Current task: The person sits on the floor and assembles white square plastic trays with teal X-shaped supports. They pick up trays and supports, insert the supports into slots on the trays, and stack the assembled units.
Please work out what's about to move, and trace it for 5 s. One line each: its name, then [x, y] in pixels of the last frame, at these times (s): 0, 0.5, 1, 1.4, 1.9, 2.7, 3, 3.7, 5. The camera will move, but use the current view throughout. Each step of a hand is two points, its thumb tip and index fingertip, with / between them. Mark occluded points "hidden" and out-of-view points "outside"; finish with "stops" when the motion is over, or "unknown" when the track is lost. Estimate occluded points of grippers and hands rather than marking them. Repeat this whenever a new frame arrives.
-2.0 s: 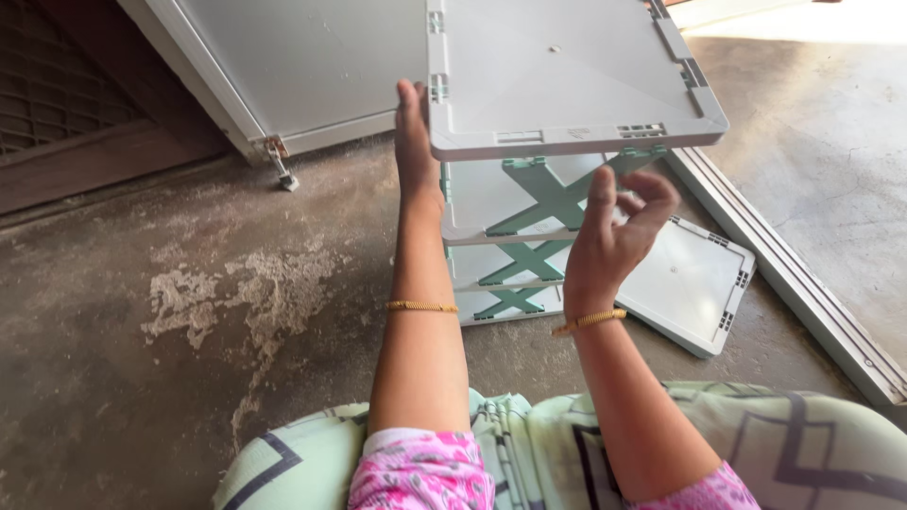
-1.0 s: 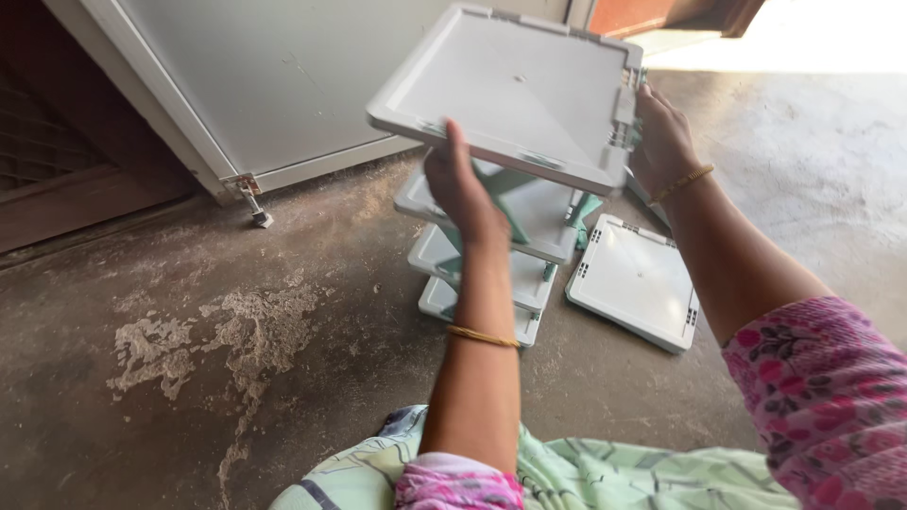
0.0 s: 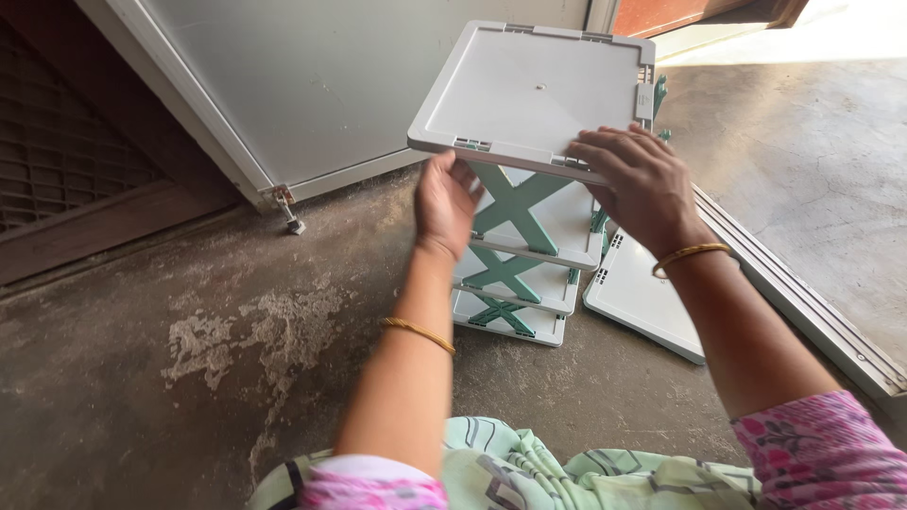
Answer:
white square plastic tray: [539, 89] [505, 107] [516, 97] [519, 90] [530, 96] [521, 90] [547, 67] [812, 80] [673, 252]
left hand: [446, 152]/[467, 149] [427, 176]/[449, 161] [421, 178]/[454, 155] [417, 178]/[441, 153] [435, 185]/[427, 166] [393, 175]/[445, 178] [406, 163]/[457, 187] [733, 168]/[736, 149] [626, 269]/[598, 262]
right hand: [575, 171]/[567, 150] [557, 177]/[526, 167] [563, 179]/[538, 158] [605, 195]/[598, 208] [633, 180]/[606, 178] [595, 169]/[588, 196] [617, 149]/[606, 185] outside/[876, 177] [722, 294]/[720, 288]

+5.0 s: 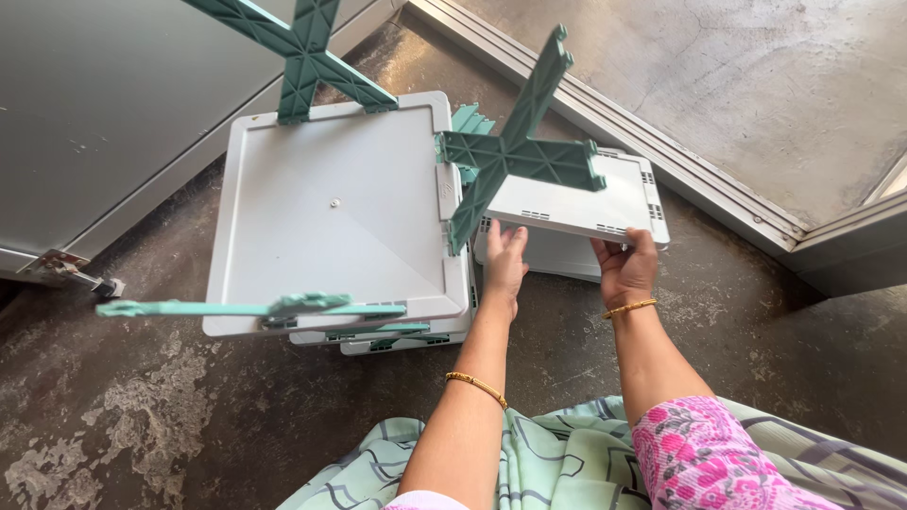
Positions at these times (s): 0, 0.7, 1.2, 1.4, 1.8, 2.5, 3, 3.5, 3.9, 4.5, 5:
white square plastic tray: [570, 191] [556, 195] [566, 220] stops
teal X-shaped support: [291, 307] [291, 307] [291, 307] [291, 307] [291, 307] [344, 260] [344, 270] [343, 264] [326, 227] [384, 119] outside
left hand: [522, 229]/[493, 220] [534, 253]/[507, 247] [609, 206]/[599, 180] [603, 213]/[610, 176] [155, 266]/[172, 256] [323, 286]/[321, 275] [359, 318]/[352, 291] [358, 315]/[361, 298] [348, 288]/[363, 282] [386, 238]/[327, 147] [463, 279]/[470, 273]
right hand: [628, 228]/[626, 217] [596, 262]/[587, 274] [663, 130]/[631, 136] [805, 66]/[736, 55] [413, 117]/[402, 139] [402, 296]/[422, 285] [394, 313]/[411, 301] [392, 304]/[411, 301] [388, 292]/[392, 291] [424, 147]/[415, 130] [732, 19]/outside

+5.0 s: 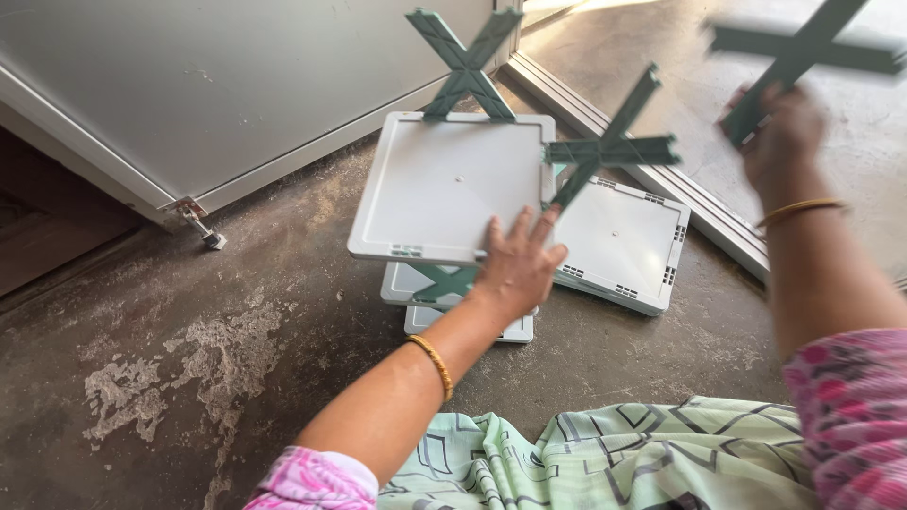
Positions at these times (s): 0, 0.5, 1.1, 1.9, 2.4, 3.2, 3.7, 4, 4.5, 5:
tiered white tray rack with teal supports: [456, 220] [415, 191] [398, 168] [398, 168] [380, 216] [397, 249] [400, 236] stops
teal X-shaped support: [801, 50] [599, 175] [519, 186] [507, 175] [521, 207] stops
teal X-shaped support: [604, 152] [604, 152] [604, 152] [604, 152] [480, 207] [426, 216] [431, 224] [420, 218] [421, 224] [428, 214]
left hand: [540, 257]/[545, 254] [446, 257]/[448, 244] [466, 279]/[460, 262] [551, 249]/[543, 200] [451, 250]/[427, 234] [413, 263]/[399, 263] [416, 268]/[404, 269] [409, 262]/[396, 268] [406, 263]/[393, 265] [409, 259]/[402, 262]
right hand: [776, 91]/[771, 76] [602, 199]/[594, 193] [534, 200]/[533, 189] [542, 160]/[545, 144] [469, 189]/[452, 184] [466, 230]/[468, 217] [474, 238]/[473, 227] [470, 244]/[468, 228] [467, 238]/[469, 230] [467, 232]/[462, 223]

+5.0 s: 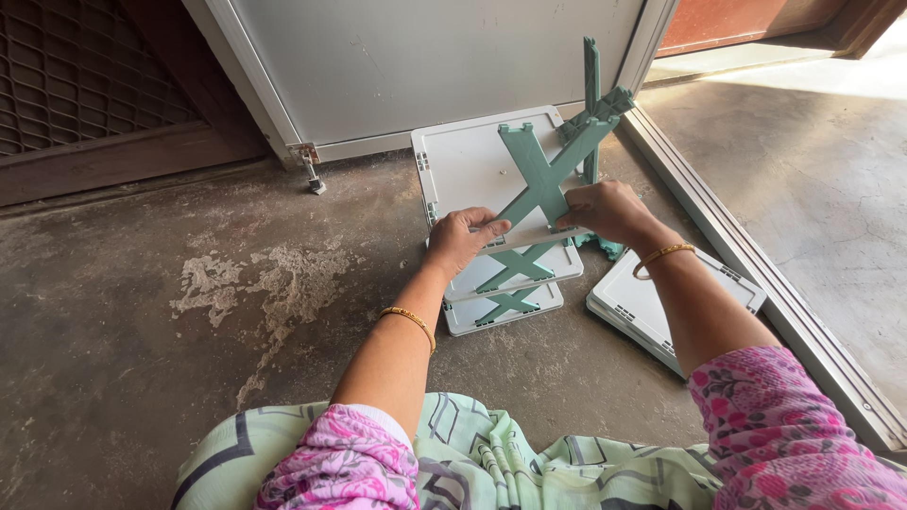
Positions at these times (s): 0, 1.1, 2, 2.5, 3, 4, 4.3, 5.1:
tiered white tray rack with teal supports: [499, 220] [499, 220] [499, 220] [499, 220] [499, 220] [475, 185] [477, 180] [535, 204]
teal X-shaped support: [544, 181] [751, 152] [631, 191] [632, 200] stops
teal X-shaped support: [594, 116] [594, 116] [594, 116] [594, 116] [594, 116] [594, 116] [549, 141] [532, 239]
left hand: [510, 221]/[500, 227] [701, 187]/[691, 181] [623, 208]/[596, 211] [657, 207]/[630, 200] [677, 193]/[671, 145] [518, 220]/[499, 192] [551, 194]/[528, 177] [513, 226]/[506, 226]
right hand: [562, 217]/[560, 210] [756, 213]/[751, 205] [636, 223]/[632, 225] [650, 199]/[647, 205] [611, 140]/[599, 142] [589, 180]/[581, 166] [570, 158]/[571, 122] [564, 240]/[560, 231]

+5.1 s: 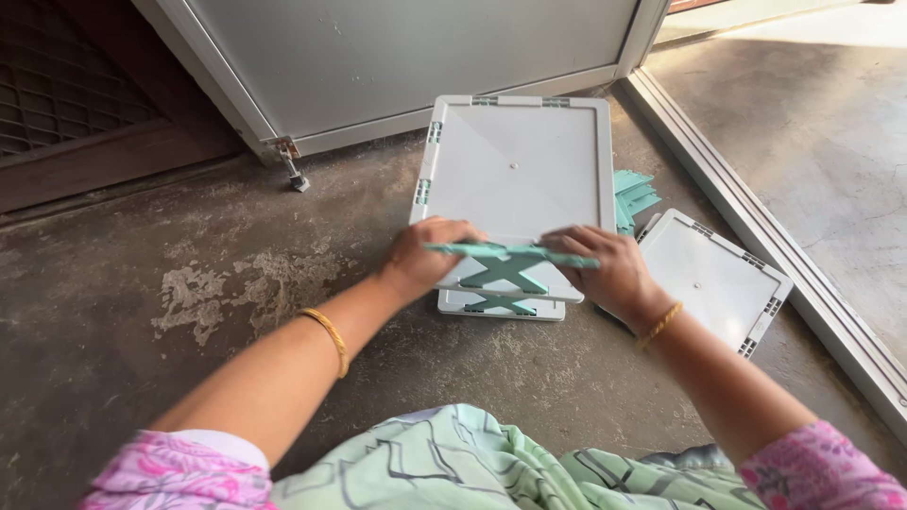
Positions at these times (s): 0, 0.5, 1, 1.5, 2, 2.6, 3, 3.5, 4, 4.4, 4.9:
teal X-shaped support: [510, 252] [519, 201] [517, 190] [523, 236] [512, 194] [509, 193] [505, 187] [501, 234] [500, 174] [522, 188] [759, 116]
left hand: [486, 241]/[479, 240] [493, 238]/[486, 233] [490, 235]/[477, 236] [487, 247]/[483, 242] [487, 237]/[485, 228] [480, 235]/[485, 225] [481, 234]/[486, 223] [475, 255]/[480, 239] [481, 225]/[484, 215] [491, 227]/[494, 209] [707, 164]/[698, 133]
right hand: [545, 255]/[541, 244] [551, 245]/[554, 240] [542, 237]/[543, 231] [544, 251]/[544, 245] [536, 241]/[538, 233] [534, 241]/[536, 233] [532, 234]/[537, 227] [536, 252]/[538, 241] [535, 217]/[538, 215] [555, 222]/[553, 217] [770, 175]/[749, 175]

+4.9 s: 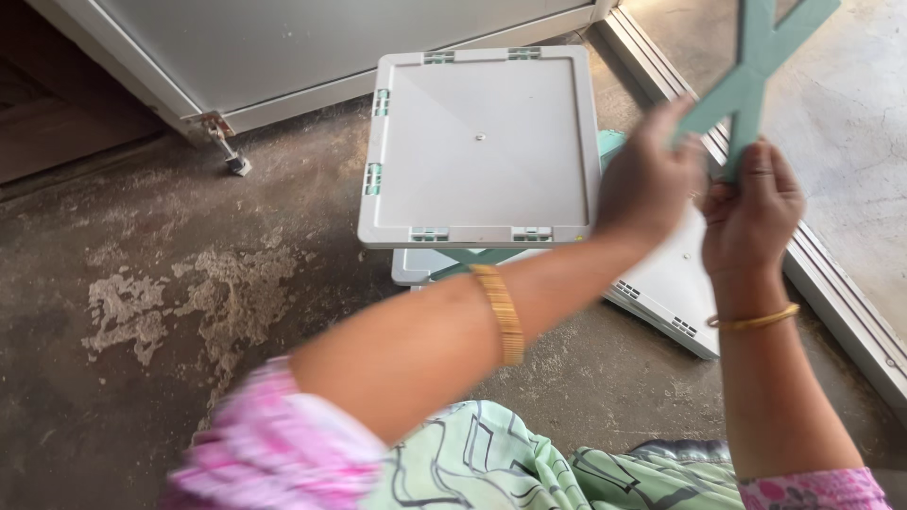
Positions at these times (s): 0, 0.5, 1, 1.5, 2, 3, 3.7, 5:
tiered white tray rack with teal supports: [479, 170] [479, 170] [479, 170] [479, 170] [479, 170] [457, 218] [442, 223] [454, 221]
teal X-shaped support: [751, 74] [631, 162] [588, 143] [594, 164] stops
left hand: [695, 135]/[685, 97] [626, 204]/[579, 190] [619, 196]/[587, 188] [718, 208]/[676, 160] [424, 125]/[376, 79] [465, 256]/[476, 260] [418, 235]/[454, 233] [432, 239]/[469, 257]
right hand: [763, 144]/[739, 145] [670, 194]/[659, 191] [613, 172]/[611, 170] [659, 154]/[654, 151] [552, 165]/[535, 158] [568, 218]/[549, 227] [526, 252]/[506, 260] [527, 253]/[521, 263]

